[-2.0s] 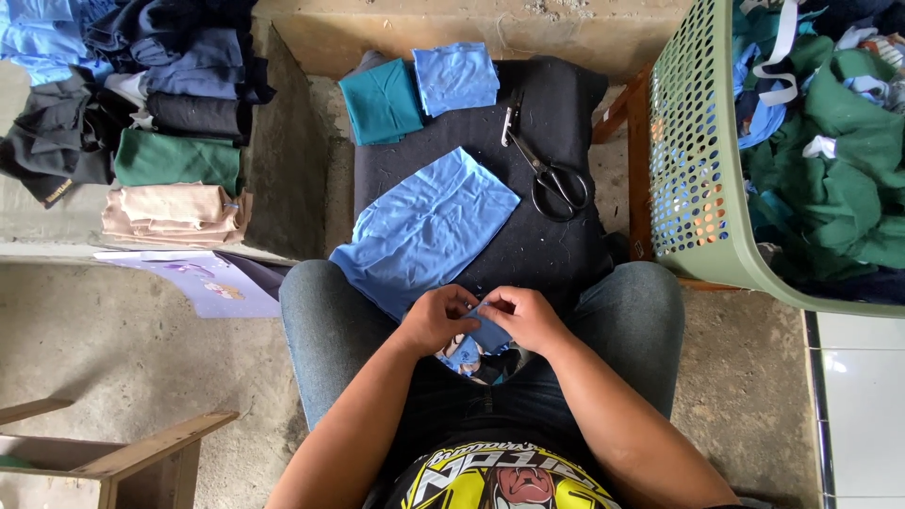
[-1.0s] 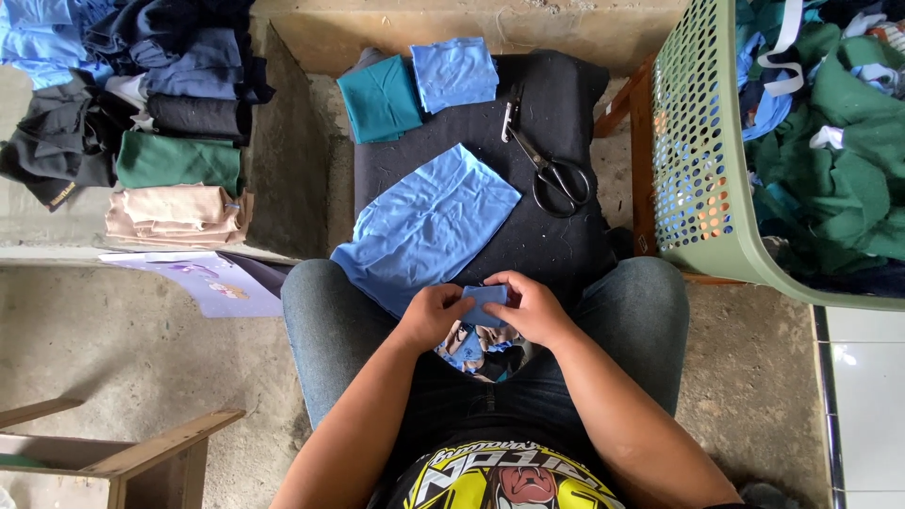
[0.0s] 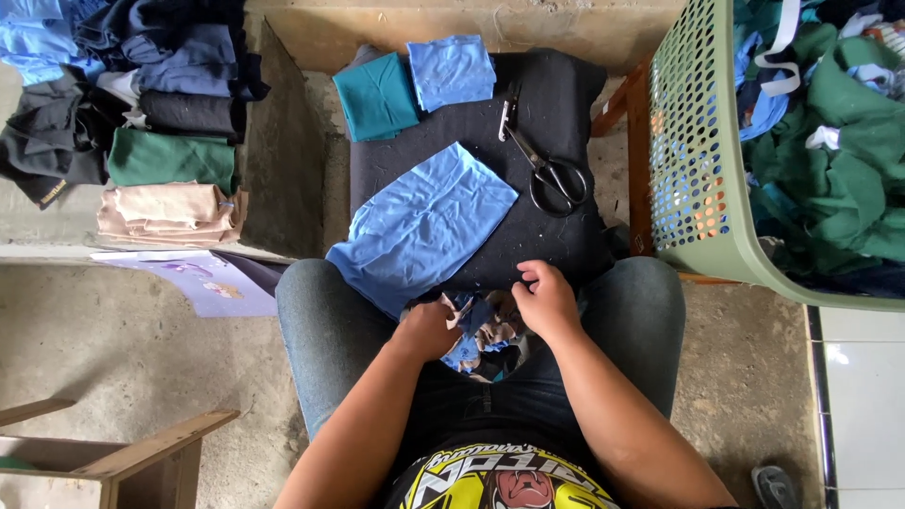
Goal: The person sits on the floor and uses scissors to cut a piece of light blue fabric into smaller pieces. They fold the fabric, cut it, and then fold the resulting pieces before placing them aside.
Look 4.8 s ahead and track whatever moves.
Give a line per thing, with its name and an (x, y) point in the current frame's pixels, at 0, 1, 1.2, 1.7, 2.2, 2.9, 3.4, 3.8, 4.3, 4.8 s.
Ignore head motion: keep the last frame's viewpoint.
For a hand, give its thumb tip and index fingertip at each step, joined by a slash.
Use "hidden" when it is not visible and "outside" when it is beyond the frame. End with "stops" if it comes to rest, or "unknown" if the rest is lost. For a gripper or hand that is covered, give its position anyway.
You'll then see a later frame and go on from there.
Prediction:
rectangular light blue fabric piece: (421, 226) (435, 222) (437, 219) (419, 226) (453, 209) (458, 212) (459, 221) (464, 236) stops
left hand: (459, 327)/(449, 321) (405, 196)/(395, 177) (409, 202)/(400, 184) (399, 182)/(388, 176) (396, 162)/(398, 161) (404, 252)/(415, 243) (409, 251)/(401, 236) (415, 259)/(413, 244) (424, 228)/(417, 208) (421, 236)/(411, 214)
right hand: (518, 287)/(520, 270) (465, 258)/(481, 256) (453, 252)/(469, 254) (479, 235)/(480, 237) (519, 184)/(519, 173) (511, 254)/(506, 247) (502, 249)/(520, 246) (509, 252)/(517, 254) (500, 224)/(509, 225) (505, 227)/(519, 219)

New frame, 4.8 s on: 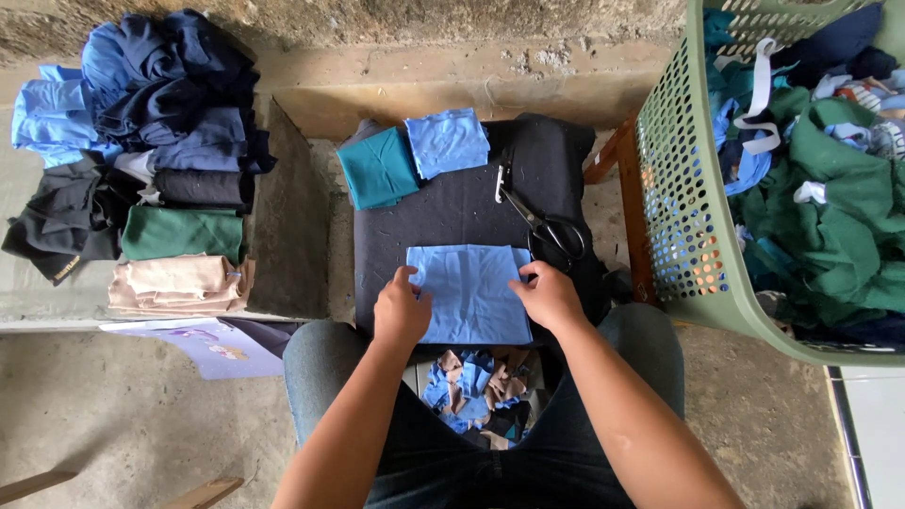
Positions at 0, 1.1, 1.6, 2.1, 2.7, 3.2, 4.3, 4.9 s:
left hand: (426, 297)/(415, 276) (422, 337)/(428, 325) (426, 355)/(431, 329) (417, 311)/(421, 312) (422, 286)/(422, 288) (422, 299)/(418, 274) (438, 277)/(443, 258) (419, 276)/(372, 251)
right hand: (508, 285)/(522, 275) (518, 331)/(505, 322) (526, 344)/(510, 324) (528, 311)/(527, 304) (506, 319)/(519, 288) (524, 293)/(525, 297) (506, 266)/(507, 248) (458, 336)/(483, 265)

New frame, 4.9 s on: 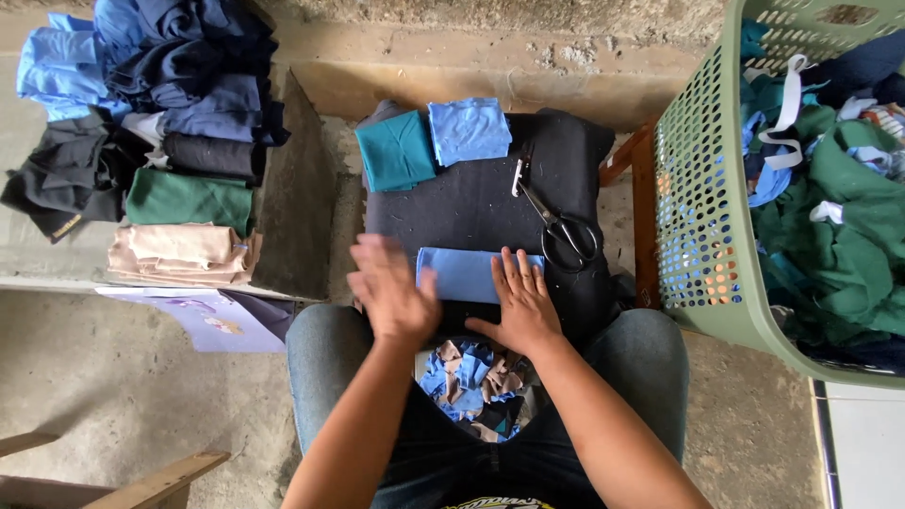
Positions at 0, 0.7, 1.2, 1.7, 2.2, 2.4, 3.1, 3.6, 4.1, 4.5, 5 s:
rectangular light blue fabric piece: (474, 276) (482, 276) (475, 277) (472, 276) (475, 276) (479, 275) (477, 274) (516, 291) (474, 319) (464, 325) (466, 353)
left hand: (431, 265)/(386, 236) (489, 301)/(473, 254) (446, 278)/(428, 245) (425, 277)/(416, 247) (427, 279)/(418, 236) (486, 317)/(481, 269) (475, 304)/(482, 291) (473, 281)/(481, 276) (470, 322)/(466, 316) (463, 340)/(454, 328) (453, 356)/(451, 315)
right hand: (465, 329)/(494, 260) (470, 336)/(495, 263) (481, 320)/(516, 259) (486, 319)/(525, 261) (487, 318)/(527, 260) (483, 323)/(497, 268) (512, 319)/(497, 281) (585, 265)/(572, 251) (491, 316)/(494, 315) (482, 336)/(482, 319) (513, 338)/(511, 337)

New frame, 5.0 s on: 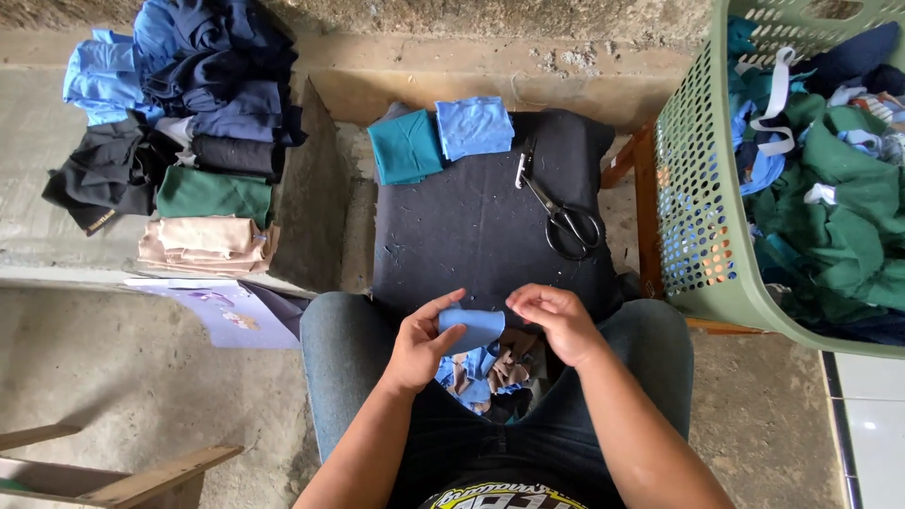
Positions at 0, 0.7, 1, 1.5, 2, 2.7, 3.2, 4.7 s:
rectangular light blue fabric piece: (472, 328) (468, 332) (479, 329) (478, 339) (485, 338) (483, 329) (477, 255) (472, 127)
left hand: (460, 330)/(458, 292) (470, 336)/(469, 303) (473, 332)/(477, 307) (468, 328)/(465, 310) (482, 334)/(474, 328) (472, 316)/(466, 319) (464, 276)/(465, 266) (509, 293)/(499, 252)
right hand: (516, 310)/(514, 310) (477, 336)/(477, 319) (467, 341)/(469, 315) (483, 332)/(482, 334) (494, 321)/(494, 300) (491, 326)/(489, 304) (499, 256)/(492, 253) (736, 136)/(718, 132)

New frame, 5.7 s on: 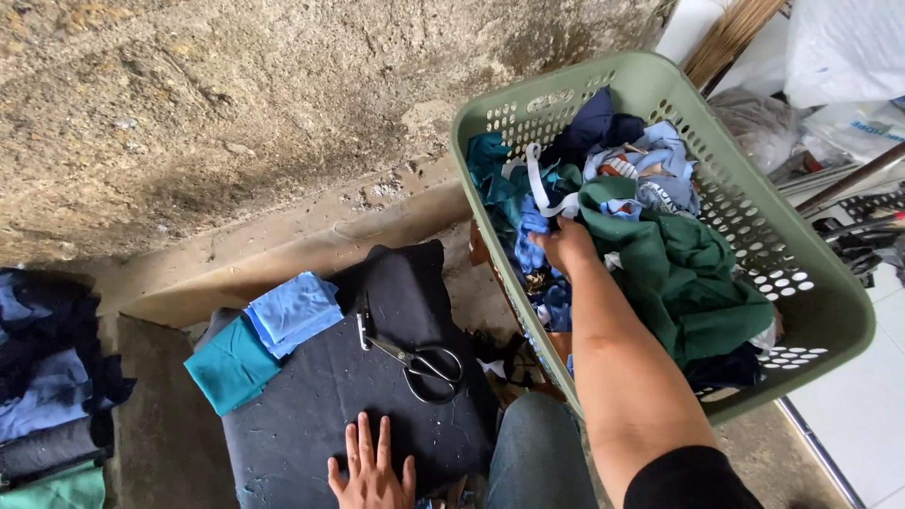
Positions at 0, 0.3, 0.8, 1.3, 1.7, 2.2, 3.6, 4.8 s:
irregular light blue fabric piece: (533, 233) (541, 268) (414, 424) outside outside outside outside outside
left hand: (411, 459)/(384, 416) (410, 479)/(380, 439) outside outside outside outside outside outside
right hand: (533, 242)/(545, 229) (560, 260)/(557, 254) (458, 443)/(440, 350) outside outside outside/(420, 475) outside outside

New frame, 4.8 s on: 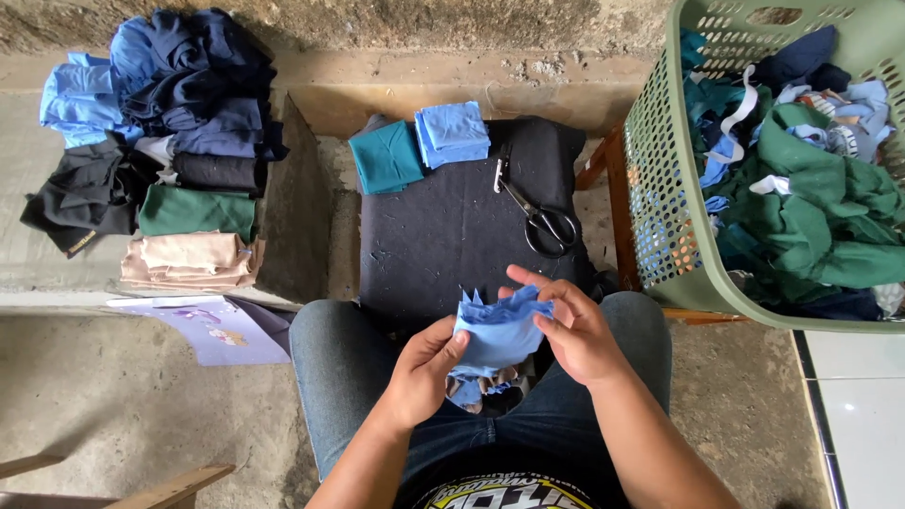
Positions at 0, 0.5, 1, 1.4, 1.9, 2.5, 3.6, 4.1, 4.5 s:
irregular light blue fabric piece: (499, 335) (499, 325) (476, 301) (469, 290) (483, 331) (482, 315) (458, 284) (449, 285) (448, 279)
left hand: (464, 334)/(488, 330) (505, 356)/(504, 336) (463, 289)/(463, 291) (470, 267)/(455, 259) (470, 321)/(459, 277) (479, 323)/(476, 296) (457, 301)/(427, 264) (463, 307)/(427, 259) (441, 302)/(399, 246)
right hand: (537, 319)/(541, 308) (529, 308)/(549, 266) (490, 371)/(490, 345) (478, 335)/(483, 352) (489, 320)/(488, 316) (487, 320)/(487, 279) (497, 328)/(487, 276) (468, 351)/(485, 258) (493, 326)/(485, 259)

